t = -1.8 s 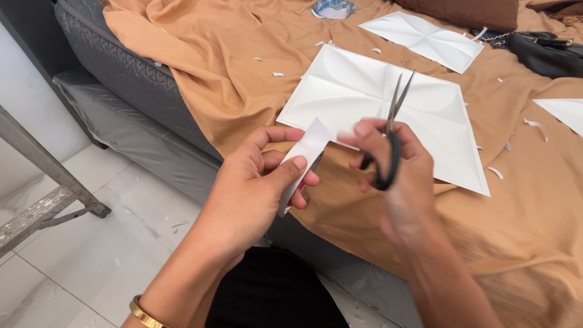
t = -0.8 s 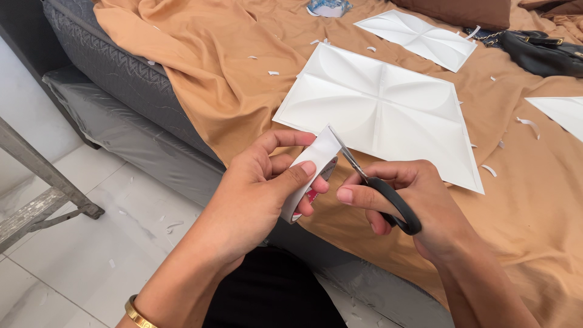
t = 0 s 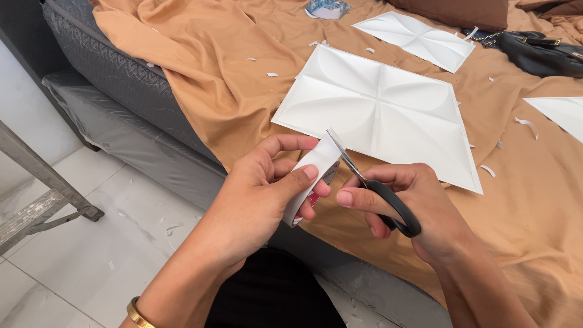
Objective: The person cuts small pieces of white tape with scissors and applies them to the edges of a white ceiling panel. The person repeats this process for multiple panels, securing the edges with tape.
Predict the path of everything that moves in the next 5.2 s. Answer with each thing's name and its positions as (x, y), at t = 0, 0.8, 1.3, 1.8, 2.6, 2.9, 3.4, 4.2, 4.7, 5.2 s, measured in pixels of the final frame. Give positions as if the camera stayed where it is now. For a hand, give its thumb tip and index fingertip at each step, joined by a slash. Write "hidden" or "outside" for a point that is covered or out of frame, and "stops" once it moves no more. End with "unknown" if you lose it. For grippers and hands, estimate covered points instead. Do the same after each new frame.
black-handled scissors: (364, 181) (356, 189) (351, 197) (346, 203) (353, 186) (339, 200) (337, 209) (352, 204) (394, 158) (363, 173)
roll of white tape: (310, 187) (299, 192) (294, 193) (282, 187) (253, 90) (244, 93) stops
small white tape piece: (333, 138) (329, 148) (332, 167) (319, 166) (336, 146) (319, 164) (319, 172) (334, 156) (336, 168) (330, 188)
left hand: (313, 167)/(319, 149) (305, 171)/(312, 151) (301, 175)/(311, 157) (290, 176)/(299, 154) (274, 100)/(276, 82) (312, 146)/(304, 160) (312, 161)/(309, 164) (323, 141)/(323, 142) (328, 161)/(327, 162) (319, 172)/(327, 181)
right hand: (342, 193)/(345, 200) (330, 204)/(337, 208) (337, 206)/(328, 210) (310, 226)/(331, 212) (320, 204)/(351, 187) (308, 229)/(341, 191) (306, 237)/(338, 194) (318, 236)/(339, 208) (359, 174)/(372, 150) (336, 194)/(345, 168)

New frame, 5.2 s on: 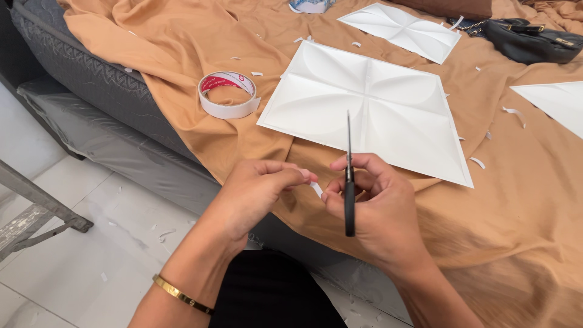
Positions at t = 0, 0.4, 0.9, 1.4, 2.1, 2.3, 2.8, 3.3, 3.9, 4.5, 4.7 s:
black-handled scissors: (350, 171) (359, 171) (354, 178) (391, 170) (546, 169) (515, 162) (373, 166) (348, 154) (355, 157) (407, 152) (421, 156)
square white ceiling panel: (365, 95) (365, 95) (365, 95) (365, 95) (365, 83) (373, 117) (358, 125) stops
small white tape piece: (317, 189) (329, 187) (325, 192) (347, 181) (468, 157) (432, 163) (312, 177) (300, 176) (303, 179) (337, 158) (348, 160)
left hand: (305, 173)/(314, 182) (304, 177)/(322, 181) (302, 189)/(322, 187) (304, 173)/(313, 176) (308, 112)/(309, 107) (276, 106)/(283, 115) (269, 177)/(285, 187) (275, 172)/(278, 183) (289, 170)/(293, 181) (336, 160)/(327, 164) (347, 162)/(338, 164)
right hand: (323, 195)/(332, 167) (336, 194)/(344, 168) (329, 200)/(338, 172) (356, 192)/(369, 164) (579, 174)/(507, 155) (562, 161)/(472, 153) (394, 157)/(346, 163) (372, 158)/(332, 159) (375, 162)/(333, 162) (416, 155)/(368, 152) (430, 156)/(381, 155)

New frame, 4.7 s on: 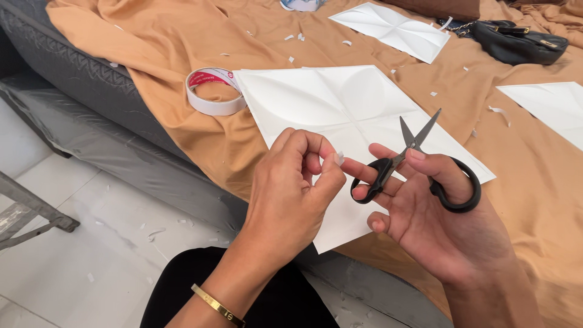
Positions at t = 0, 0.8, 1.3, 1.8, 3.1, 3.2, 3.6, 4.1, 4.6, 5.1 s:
black-handled scissors: (410, 154) (498, 195) (501, 201) (509, 214) stops
small white tape piece: (339, 158) (342, 168) (313, 181) (299, 193) (300, 196) (299, 195) (292, 189) (293, 194) (290, 199) (289, 199)
left hand: (337, 160)/(328, 162) (335, 161)/(334, 173) (307, 172)/(305, 186) (297, 192)/(290, 198) (276, 198)/(291, 208) (277, 197)/(290, 208) (278, 191)/(283, 204) (276, 196)/(282, 207) (279, 203)/(283, 214) (279, 204)/(285, 212)
right hand: (418, 154)/(371, 153) (484, 182)/(527, 184) (451, 165)/(453, 159) (306, 196)/(305, 186) (308, 183)/(307, 190) (304, 181)/(304, 189) (298, 177)/(299, 183) (298, 181)/(297, 187) (295, 186)/(295, 192) (294, 186)/(296, 192)

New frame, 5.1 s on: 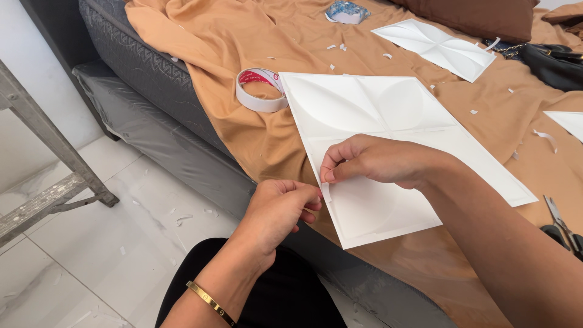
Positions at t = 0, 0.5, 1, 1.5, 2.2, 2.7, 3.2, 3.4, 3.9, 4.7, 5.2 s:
roll of white tape: (262, 89) (262, 89) (262, 89) (262, 89) (262, 89) (262, 89) (262, 89) (262, 89) (262, 89) (376, 160) (415, 196)
square white ceiling panel: (389, 132) (389, 132) (389, 132) (389, 132) (389, 132) (389, 132) (389, 132) (389, 132) (407, 112) (421, 98) (421, 98)
left hand: (316, 195)/(320, 204) (319, 196)/(321, 205) (327, 192)/(322, 202) (326, 185)/(321, 200) (326, 189)/(320, 199) (324, 186)/(319, 197) (323, 174)/(317, 197) (337, 195)/(311, 190) (330, 139)/(318, 143) (389, 145)/(381, 145) (415, 205)/(408, 181)
right hand: (332, 180)/(332, 186) (332, 182)/(332, 188) (329, 181)/(327, 188) (330, 178)/(329, 185) (358, 207)/(326, 185) (355, 215)/(322, 182) (349, 202)/(327, 164) (349, 184)/(340, 150) (377, 184)/(372, 136) (470, 184)/(471, 166) (547, 242)/outside

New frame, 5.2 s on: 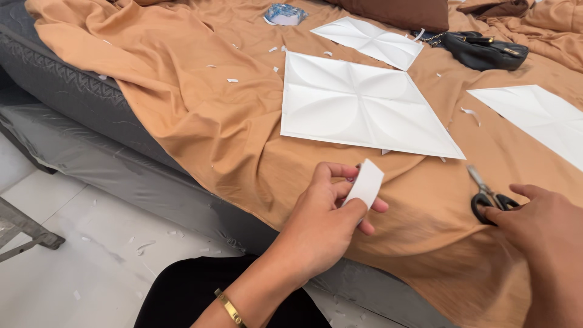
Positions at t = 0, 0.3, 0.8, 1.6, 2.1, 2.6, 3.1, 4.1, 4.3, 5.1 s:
black-handled scissors: (488, 194) (460, 171) (344, 167) (342, 170) (344, 168) (347, 165) (348, 213) (338, 214) (338, 214) (334, 217)
roll of white tape: (361, 191) (330, 199) (297, 212) (290, 239) (291, 238) (285, 234) (275, 228) (281, 233) (280, 233) (275, 237)
left hand: (362, 200)/(355, 177) (333, 204)/(325, 171) (310, 217)/(301, 191) (297, 232)/(295, 202) (301, 226)/(292, 202) (295, 219)/(291, 197) (285, 205)/(282, 186) (292, 207)/(289, 190) (293, 209)/(290, 190) (288, 212)/(286, 192)
right hand: (486, 212)/(519, 198) (436, 196)/(440, 175) (332, 194)/(337, 166) (323, 196)/(333, 166) (325, 195)/(335, 166) (334, 180)/(340, 162) (347, 236)/(343, 224) (335, 234)/(332, 226) (335, 234)/(332, 226) (326, 236)/(330, 226)

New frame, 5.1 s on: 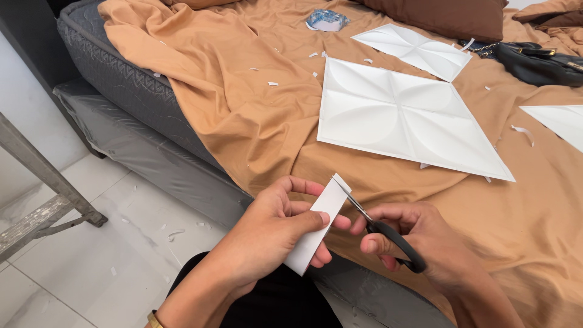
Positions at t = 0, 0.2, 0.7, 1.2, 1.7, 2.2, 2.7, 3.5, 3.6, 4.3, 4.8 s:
black-handled scissors: (372, 221) (368, 222) (364, 225) (363, 225) (379, 208) (363, 218) (359, 222) (352, 234) (365, 232) (520, 225) (527, 218)
roll of white tape: (312, 234) (309, 234) (303, 234) (296, 234) (268, 87) (268, 99) stops
small white tape piece: (343, 182) (340, 184) (336, 185) (344, 183) (365, 169) (344, 179) (337, 187) (340, 169) (328, 137) (405, 166) (397, 181)
left hand: (323, 213)/(321, 194) (320, 213)/(318, 194) (314, 214)/(314, 194) (306, 214)/(309, 192) (286, 109)/(288, 87) (334, 164)/(328, 162) (331, 180)/(325, 175) (326, 153)/(327, 154) (317, 137)/(317, 143) (392, 165)/(390, 172) (391, 179)/(386, 185)
right hand: (359, 241)/(361, 232) (355, 244)/(358, 231) (345, 247)/(349, 236) (335, 245)/(349, 226) (350, 227)/(362, 217) (336, 253)/(361, 225) (330, 259)/(353, 231) (340, 264)/(345, 244) (340, 257)/(351, 221) (529, 230)/(542, 220) (412, 186)/(407, 184)

